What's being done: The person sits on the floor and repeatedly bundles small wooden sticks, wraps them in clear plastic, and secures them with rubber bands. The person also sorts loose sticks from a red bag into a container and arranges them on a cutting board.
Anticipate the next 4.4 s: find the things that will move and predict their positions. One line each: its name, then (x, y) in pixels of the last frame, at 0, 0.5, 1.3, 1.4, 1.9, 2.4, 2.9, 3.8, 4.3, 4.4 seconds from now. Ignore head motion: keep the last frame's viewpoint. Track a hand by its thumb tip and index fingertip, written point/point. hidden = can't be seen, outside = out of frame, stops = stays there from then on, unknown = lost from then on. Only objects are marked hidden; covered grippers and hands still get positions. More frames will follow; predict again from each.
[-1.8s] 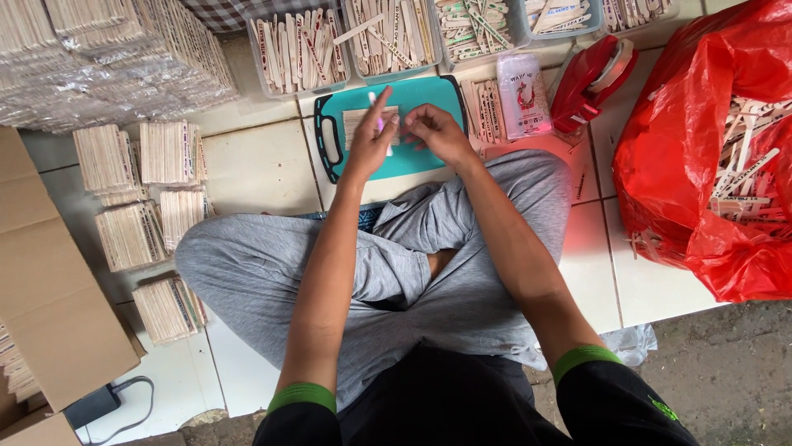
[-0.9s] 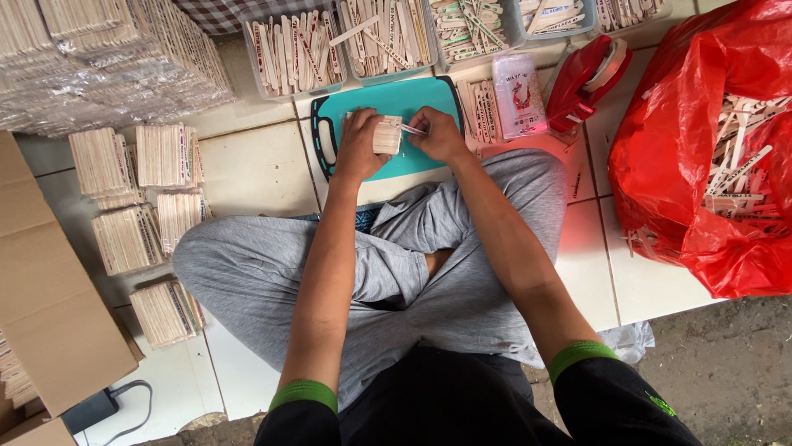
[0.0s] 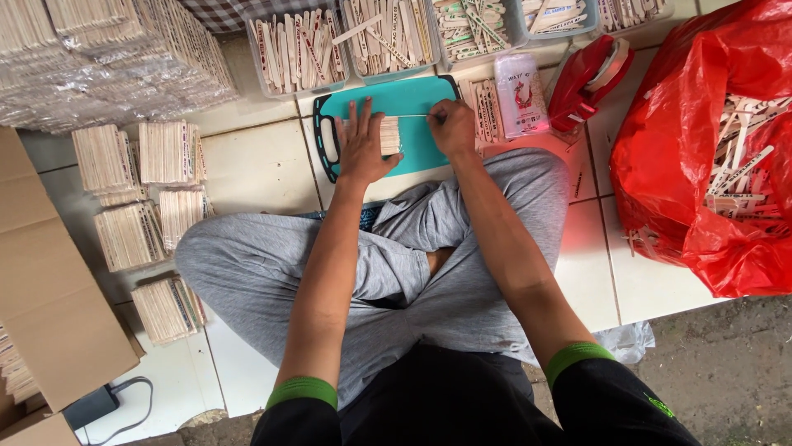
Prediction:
right hand: (428, 118)/(431, 114) (405, 123)/(395, 114) (417, 120)/(408, 111) (412, 123)/(404, 114) (408, 126)/(399, 118) (400, 133)/(405, 120) (398, 134)/(406, 119) (394, 123)/(413, 110) (399, 114)/(420, 104) (404, 110)/(423, 102)

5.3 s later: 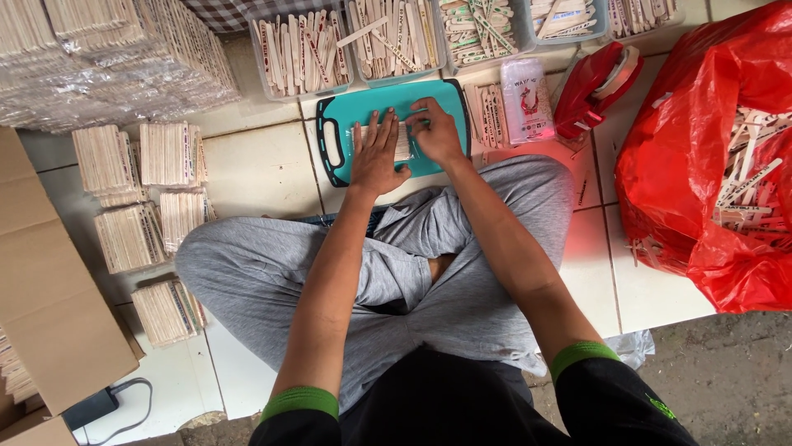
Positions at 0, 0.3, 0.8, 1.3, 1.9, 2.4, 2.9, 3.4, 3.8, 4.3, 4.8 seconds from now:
single wooden stick: hidden hidden hidden hidden (400, 136) (406, 145) (399, 143) (396, 142) (404, 150) (490, 104) (427, 149)
small bunch of printed wooden sticks: hidden hidden hidden (494, 103) (398, 134) (406, 148) (400, 147) (397, 145) (408, 155) (448, 135) (485, 116)
left hand: (405, 166)/(398, 117) (406, 163)/(399, 115) (407, 161)/(405, 114) (407, 142)/(404, 117) (393, 129)/(385, 103) (399, 129)/(395, 103) (392, 127)/(383, 102) (381, 123)/(381, 111) (395, 128)/(397, 114) (440, 120)/(438, 110) (397, 154)/(382, 122)
right hand: (418, 124)/(411, 108) (417, 131)/(424, 114) (479, 118)/(484, 115) (493, 111)/(500, 106) (402, 150)/(405, 136) (405, 142)/(404, 136) (402, 144)/(400, 134) (393, 152)/(394, 136) (406, 144)/(407, 138) (491, 112)/(495, 102) (430, 150)/(429, 145)

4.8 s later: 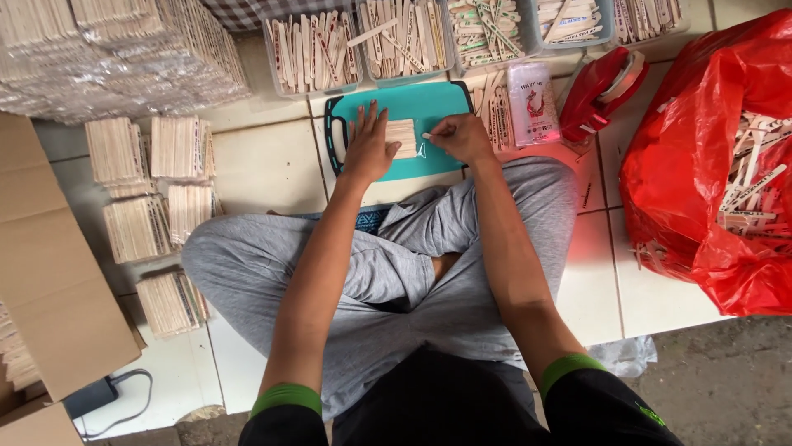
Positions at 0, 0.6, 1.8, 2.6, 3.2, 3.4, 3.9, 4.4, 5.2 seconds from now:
single wooden stick: (429, 136) (423, 149) (418, 146) (418, 149) (409, 150) (410, 149) (408, 149) (408, 149) (418, 151)
left hand: (399, 140)/(386, 109) (400, 138)/(389, 110) (408, 161)/(397, 117) (401, 141)/(396, 119) (399, 148)/(397, 128) stops
right hand: (432, 137)/(431, 133) (423, 153)/(423, 145) (423, 144)/(420, 144) (417, 153)/(414, 147) (411, 150)/(415, 149) (411, 149)/(415, 148) (412, 148)/(419, 149) (412, 149)/(420, 153) (420, 152)/(412, 150)

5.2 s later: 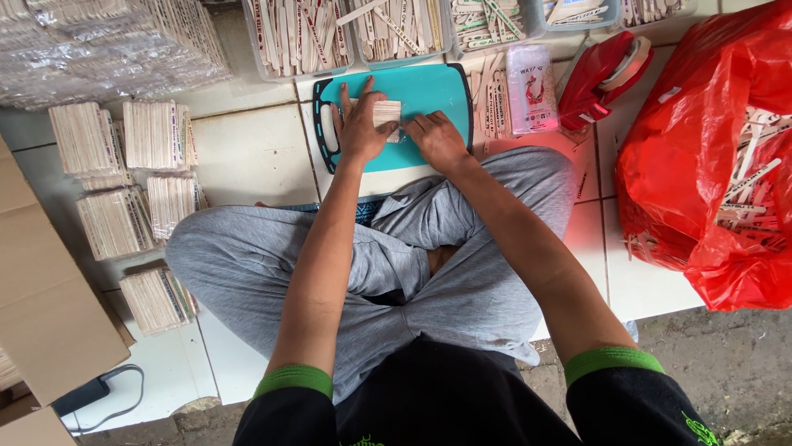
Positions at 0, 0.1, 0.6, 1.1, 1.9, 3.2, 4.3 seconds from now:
clear plastic packet of wooden sticks: (374, 120) (374, 119) (372, 120) (370, 119) (367, 116) (374, 124) (391, 109)
left hand: (395, 124)/(387, 102) (395, 125)/(386, 102) (393, 124)/(383, 100) (393, 122)/(381, 97) (392, 114)/(378, 84) (369, 92)/(369, 104) (366, 84)/(362, 84)
right hand: (414, 129)/(405, 127) (417, 130)/(409, 131) (435, 138)/(436, 130) (406, 129)/(404, 129) (415, 126)/(415, 125) (392, 111)/(400, 112) (407, 88)/(421, 80)

